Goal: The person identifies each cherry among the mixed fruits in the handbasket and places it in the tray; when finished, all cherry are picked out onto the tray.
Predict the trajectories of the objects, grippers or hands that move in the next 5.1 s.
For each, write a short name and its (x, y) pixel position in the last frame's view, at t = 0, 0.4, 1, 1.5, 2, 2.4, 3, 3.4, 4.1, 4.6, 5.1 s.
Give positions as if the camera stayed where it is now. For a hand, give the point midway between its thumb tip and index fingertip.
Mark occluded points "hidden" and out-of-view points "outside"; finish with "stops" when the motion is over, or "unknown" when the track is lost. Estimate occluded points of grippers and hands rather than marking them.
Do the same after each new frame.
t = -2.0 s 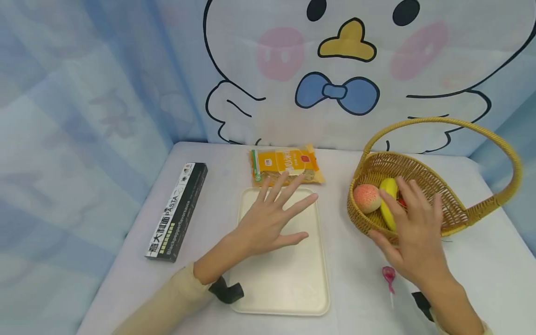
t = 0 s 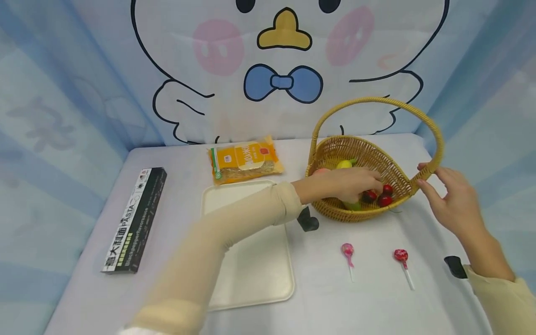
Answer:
dark red cherry: (369, 196) (372, 195) hidden hidden (366, 192) (351, 192) (327, 193) (304, 202) (271, 209) (244, 208) (225, 210)
left hand: (370, 194) (374, 194) (372, 200) (373, 200) (373, 197) (358, 198) (335, 198) (314, 206) (281, 211) (255, 209) (236, 210)

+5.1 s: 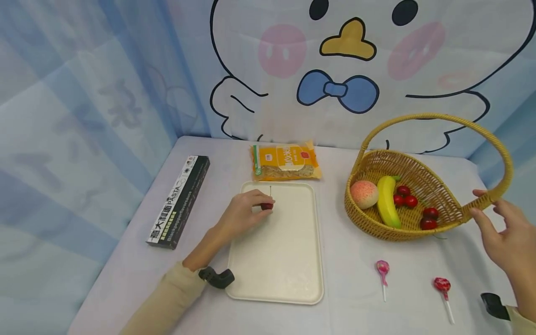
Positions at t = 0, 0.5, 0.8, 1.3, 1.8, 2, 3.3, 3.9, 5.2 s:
left hand: (274, 208) (269, 209) (269, 208) (282, 203) (299, 201) (312, 200) (384, 204) (421, 206) (477, 203)

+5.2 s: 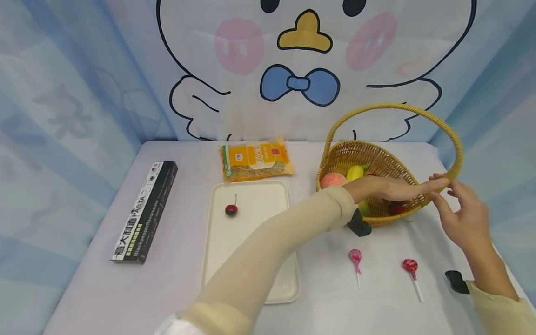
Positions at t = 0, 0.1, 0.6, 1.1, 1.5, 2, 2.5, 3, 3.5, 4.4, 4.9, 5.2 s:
red cherry: (397, 209) (397, 209) (397, 209) (397, 209) (397, 209) (397, 209) (397, 209) (397, 209) (392, 205) (382, 197) (357, 198) (333, 192)
left hand: (436, 187) (434, 188) (432, 193) (433, 194) (431, 196) (420, 203) (421, 202) (422, 203) (404, 207) (389, 205) (364, 204) (340, 199)

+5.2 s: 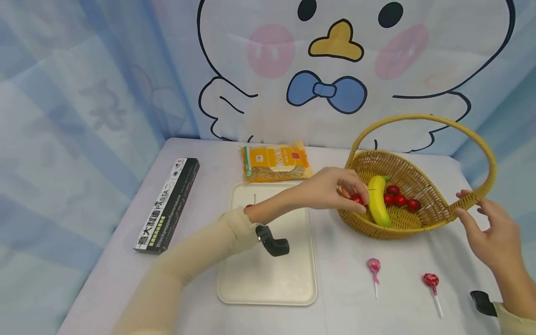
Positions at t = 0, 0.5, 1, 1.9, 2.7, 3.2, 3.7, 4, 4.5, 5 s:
red cherry: (358, 199) (314, 195) (281, 196) (266, 200) (267, 209) stops
left hand: (365, 207) (322, 202) (290, 200) (275, 203) (276, 210) (283, 206) (297, 202) (310, 199) (338, 196) (377, 193)

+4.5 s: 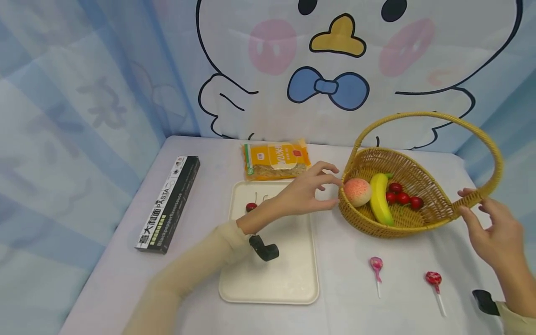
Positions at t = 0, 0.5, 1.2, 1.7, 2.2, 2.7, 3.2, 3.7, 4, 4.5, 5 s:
dark red cherry: (416, 203) (416, 203) (416, 203) hidden hidden hidden (426, 204) (421, 201) (418, 200) (405, 193) (382, 191)
left hand: (340, 195) (380, 191) (418, 188) (433, 201) (429, 209) (428, 219) (429, 212) (429, 208) (428, 207) (418, 199) (389, 196)

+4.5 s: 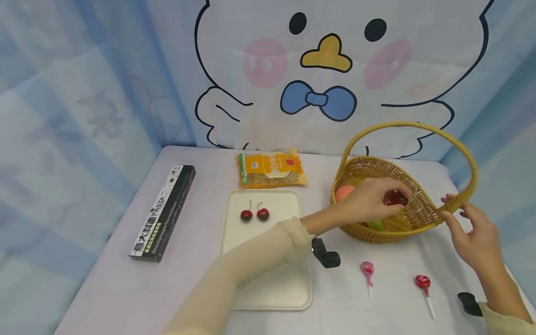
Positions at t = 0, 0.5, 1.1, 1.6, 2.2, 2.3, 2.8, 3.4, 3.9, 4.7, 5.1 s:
dark red cherry: (392, 197) (370, 196) (331, 196) (308, 201) (291, 214) (291, 214) (291, 211) stops
left hand: (404, 203) (377, 201) (338, 200) (314, 205) (297, 215) (296, 215) (298, 214) (300, 211) (311, 210) (340, 205) (360, 201)

